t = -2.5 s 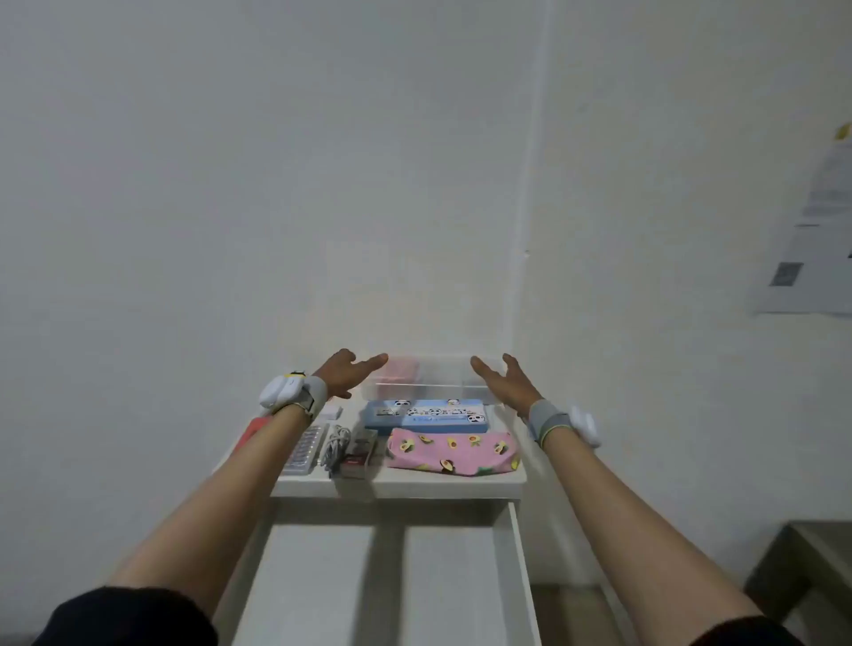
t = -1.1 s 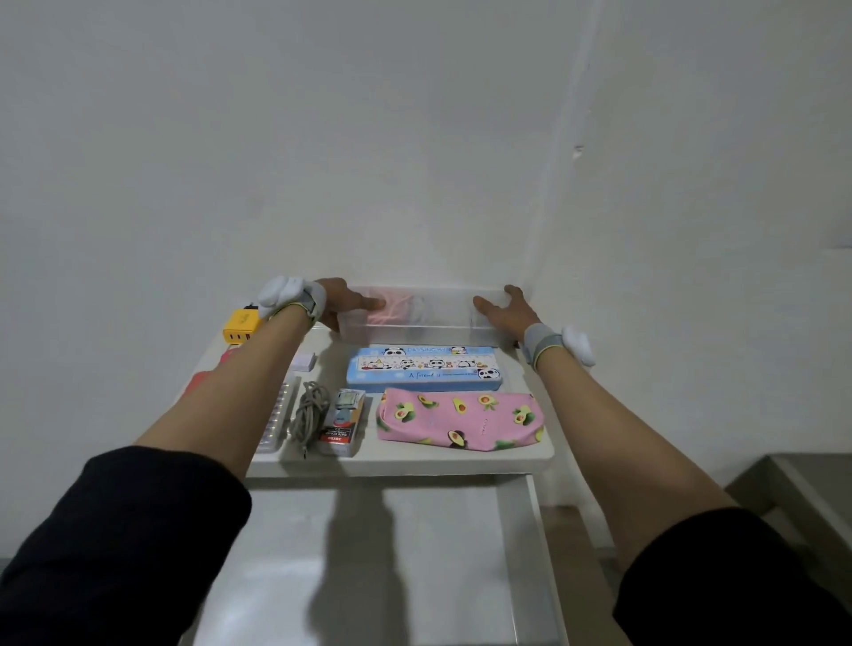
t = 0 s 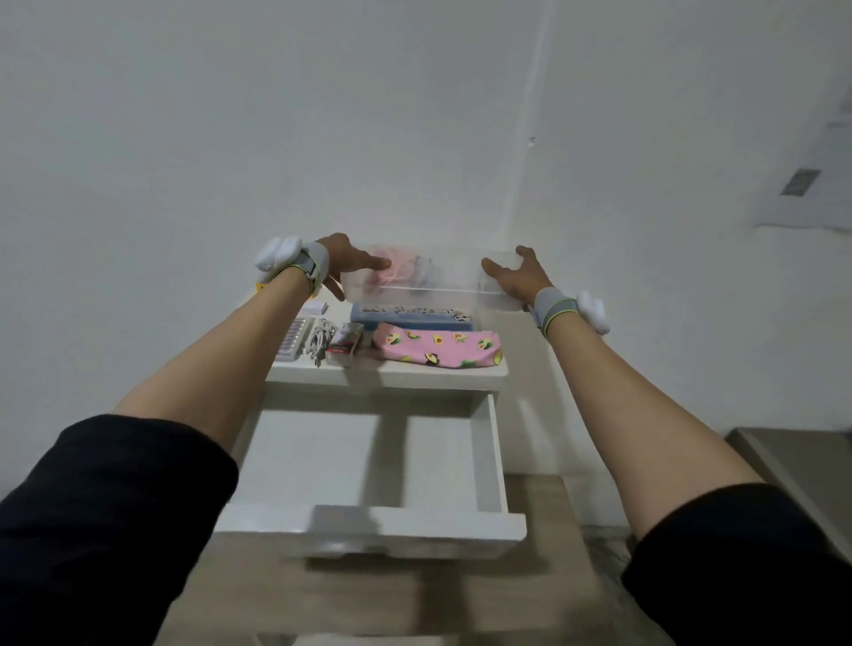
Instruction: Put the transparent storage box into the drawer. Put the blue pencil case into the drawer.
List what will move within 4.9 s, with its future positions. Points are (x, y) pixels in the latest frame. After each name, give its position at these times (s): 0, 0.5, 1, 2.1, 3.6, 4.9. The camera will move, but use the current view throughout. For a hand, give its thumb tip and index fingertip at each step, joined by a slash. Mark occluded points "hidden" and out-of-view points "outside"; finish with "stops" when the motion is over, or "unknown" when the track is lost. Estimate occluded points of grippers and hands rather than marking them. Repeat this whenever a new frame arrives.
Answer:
long transparent storage box: (433, 277) (428, 341) (383, 430) (373, 478) (392, 489) (392, 489)
left hand: (394, 266)/(359, 269) (381, 333)/(332, 335) (324, 422)/(286, 399) (314, 492)/(288, 484) (346, 358)/(330, 313) (399, 313)/(390, 287)
right hand: (483, 258)/(518, 249) (490, 325)/(528, 309) (444, 423)/(490, 399) (418, 493)/(462, 464) (420, 379)/(434, 341) (444, 320)/(444, 287)

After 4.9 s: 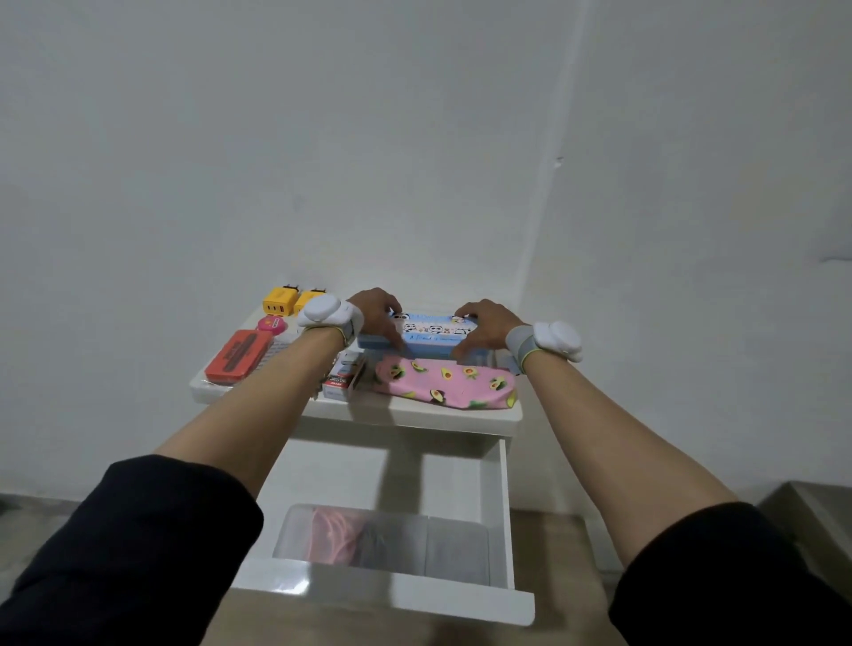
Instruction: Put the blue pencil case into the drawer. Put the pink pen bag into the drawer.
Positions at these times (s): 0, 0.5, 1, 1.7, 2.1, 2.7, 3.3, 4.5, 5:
blue panda pencil case: (429, 333) (418, 340) (365, 490) (381, 500) (392, 479) (396, 480) (413, 495) stops
left hand: (405, 344)/(399, 313) (383, 354)/(380, 310) (320, 512)/(323, 442) (348, 515)/(348, 461) (361, 498)/(360, 449) (369, 502)/(371, 460) (383, 500)/(390, 476) (413, 396)/(412, 348) (407, 418)/(411, 374)
right hand: (454, 353)/(457, 315) (447, 367)/(453, 315) (405, 530)/(415, 450) (414, 537)/(417, 483) (419, 511)/(423, 465) (417, 513)/(424, 465) (448, 493)/(445, 488) (460, 399)/(465, 353) (467, 425)/(463, 389)

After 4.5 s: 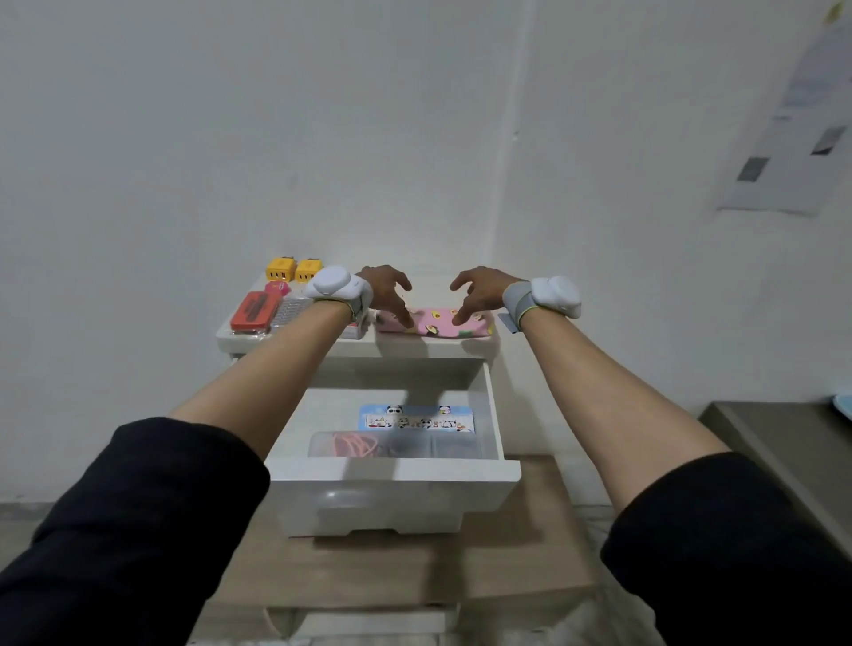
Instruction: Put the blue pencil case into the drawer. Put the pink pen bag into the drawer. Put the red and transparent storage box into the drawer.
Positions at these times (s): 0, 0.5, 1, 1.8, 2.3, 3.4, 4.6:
pink avocado pen bag: (434, 322) (435, 324) (434, 342) (392, 428) (405, 400) (403, 393) (406, 391)
left hand: (415, 321)/(409, 288) (409, 343)/(408, 312) (402, 362)/(402, 334) (354, 448)/(359, 416) (372, 414)/(373, 395) (374, 414)/(378, 399) (250, 324)/(258, 275)
right hand: (453, 320)/(453, 288) (458, 347)/(451, 322) (464, 360)/(459, 347) (429, 454)/(424, 438) (435, 411)/(428, 407) (436, 409)/(420, 397) (263, 330)/(285, 277)

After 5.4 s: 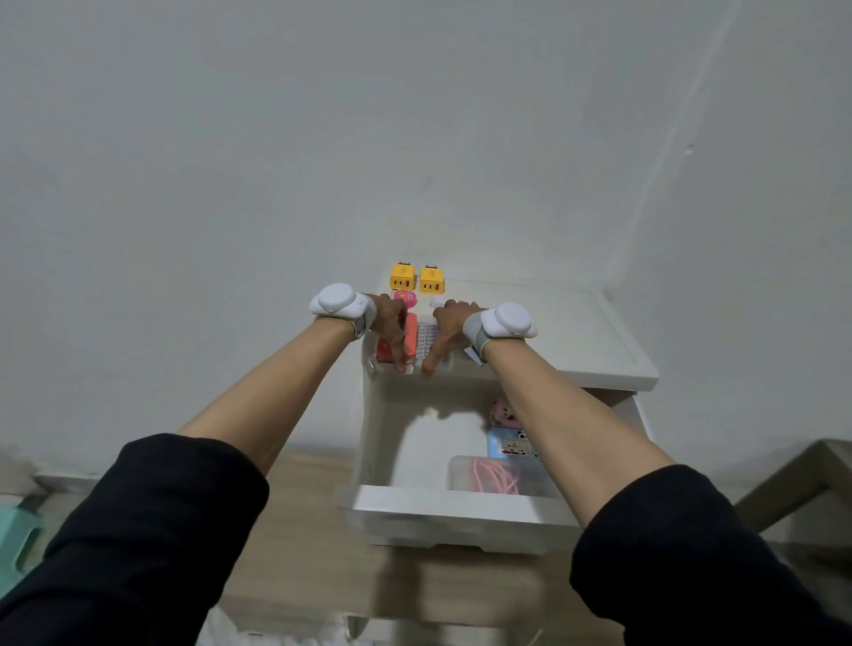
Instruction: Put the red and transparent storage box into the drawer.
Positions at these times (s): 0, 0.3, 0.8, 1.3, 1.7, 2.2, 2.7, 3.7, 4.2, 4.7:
red storage box: (399, 338) (396, 344) (398, 388) (407, 436) (409, 427) (412, 421) (400, 432) (398, 469) (392, 463) (392, 463)
small transparent bit case: (430, 344) (429, 353) (445, 400) (449, 439) (439, 427) (435, 419) (429, 430) (428, 465) stops
left hand: (408, 367)/(404, 314) (402, 373)/(398, 314) (405, 425)/(398, 355) (413, 480)/(407, 400) (413, 454)/(407, 394) (418, 447)/(404, 406) (400, 451)/(401, 416) (398, 441)/(398, 448) (416, 397)/(420, 380) (413, 292)/(405, 272)
right hand: (419, 373)/(442, 334) (414, 383)/(441, 328) (427, 440)/(461, 372) (436, 480)/(464, 414) (430, 460)/(450, 400) (429, 454)/(442, 413) (431, 447)/(435, 417) (443, 455)/(429, 439) (463, 382)/(450, 368) (450, 292)/(444, 279)

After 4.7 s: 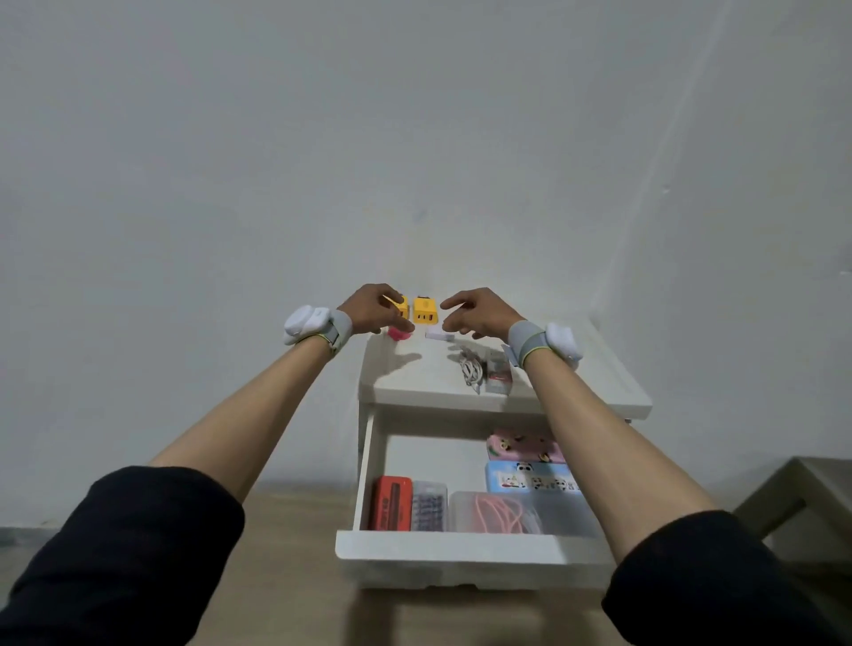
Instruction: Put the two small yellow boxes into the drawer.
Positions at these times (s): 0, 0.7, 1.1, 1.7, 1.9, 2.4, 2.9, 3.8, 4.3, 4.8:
small yellow charger box: (398, 308) (398, 307) (400, 305) (397, 296) (394, 306) (406, 349) (429, 431) (412, 476) (406, 501) (401, 514)
small yellow charger box: (425, 310) (425, 309) (422, 306) (423, 295) (425, 307) (444, 355) (475, 445) (437, 485) (431, 498) (431, 515)
left hand: (414, 326)/(403, 306) (402, 314)/(396, 292) (399, 315)/(401, 297) (396, 312)/(400, 290) (392, 323)/(397, 297) (406, 367)/(409, 335) (429, 454)/(428, 416) (407, 483)/(407, 465) (397, 496)/(404, 467) (405, 483)/(397, 484)
right hand: (450, 326)/(443, 313) (424, 318)/(420, 300) (423, 318)/(418, 300) (419, 310)/(418, 286) (422, 322)/(422, 294) (441, 376)/(439, 340) (479, 468)/(467, 427) (433, 504)/(430, 465) (434, 517)/(432, 479) (432, 515)/(430, 509)

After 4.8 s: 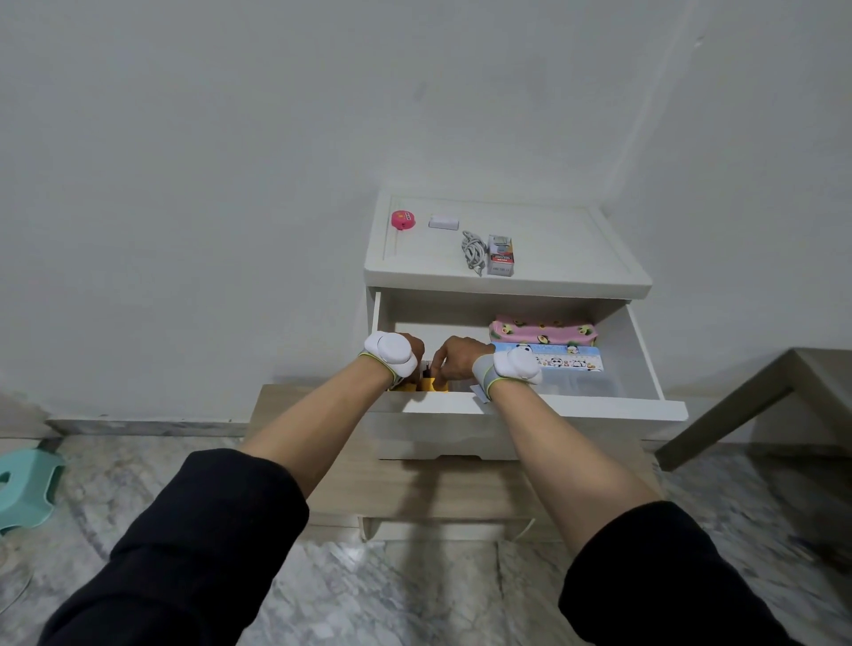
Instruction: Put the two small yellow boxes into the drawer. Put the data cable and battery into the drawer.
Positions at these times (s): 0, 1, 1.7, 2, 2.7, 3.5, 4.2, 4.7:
coiled white data cable: (474, 252) (474, 252) (474, 252) (478, 255) (472, 256) (459, 280) (446, 348) (450, 335)
battery pack: (501, 254) (501, 254) (501, 254) (503, 251) (511, 248) (509, 285) (491, 345) (481, 331)
left hand: (411, 357)/(404, 360) (443, 276)/(447, 265) (488, 233)/(470, 227) (491, 240)/(472, 243) (487, 231)/(472, 236) (469, 267)/(458, 266) (464, 342)/(450, 342) (465, 319)/(449, 320)
right hand: (436, 383)/(434, 380) (509, 291)/(497, 279) (505, 265)/(509, 219) (504, 257)/(502, 241) (511, 256)/(510, 244) (505, 300)/(508, 275) (489, 364)/(491, 336) (480, 347)/(483, 320)

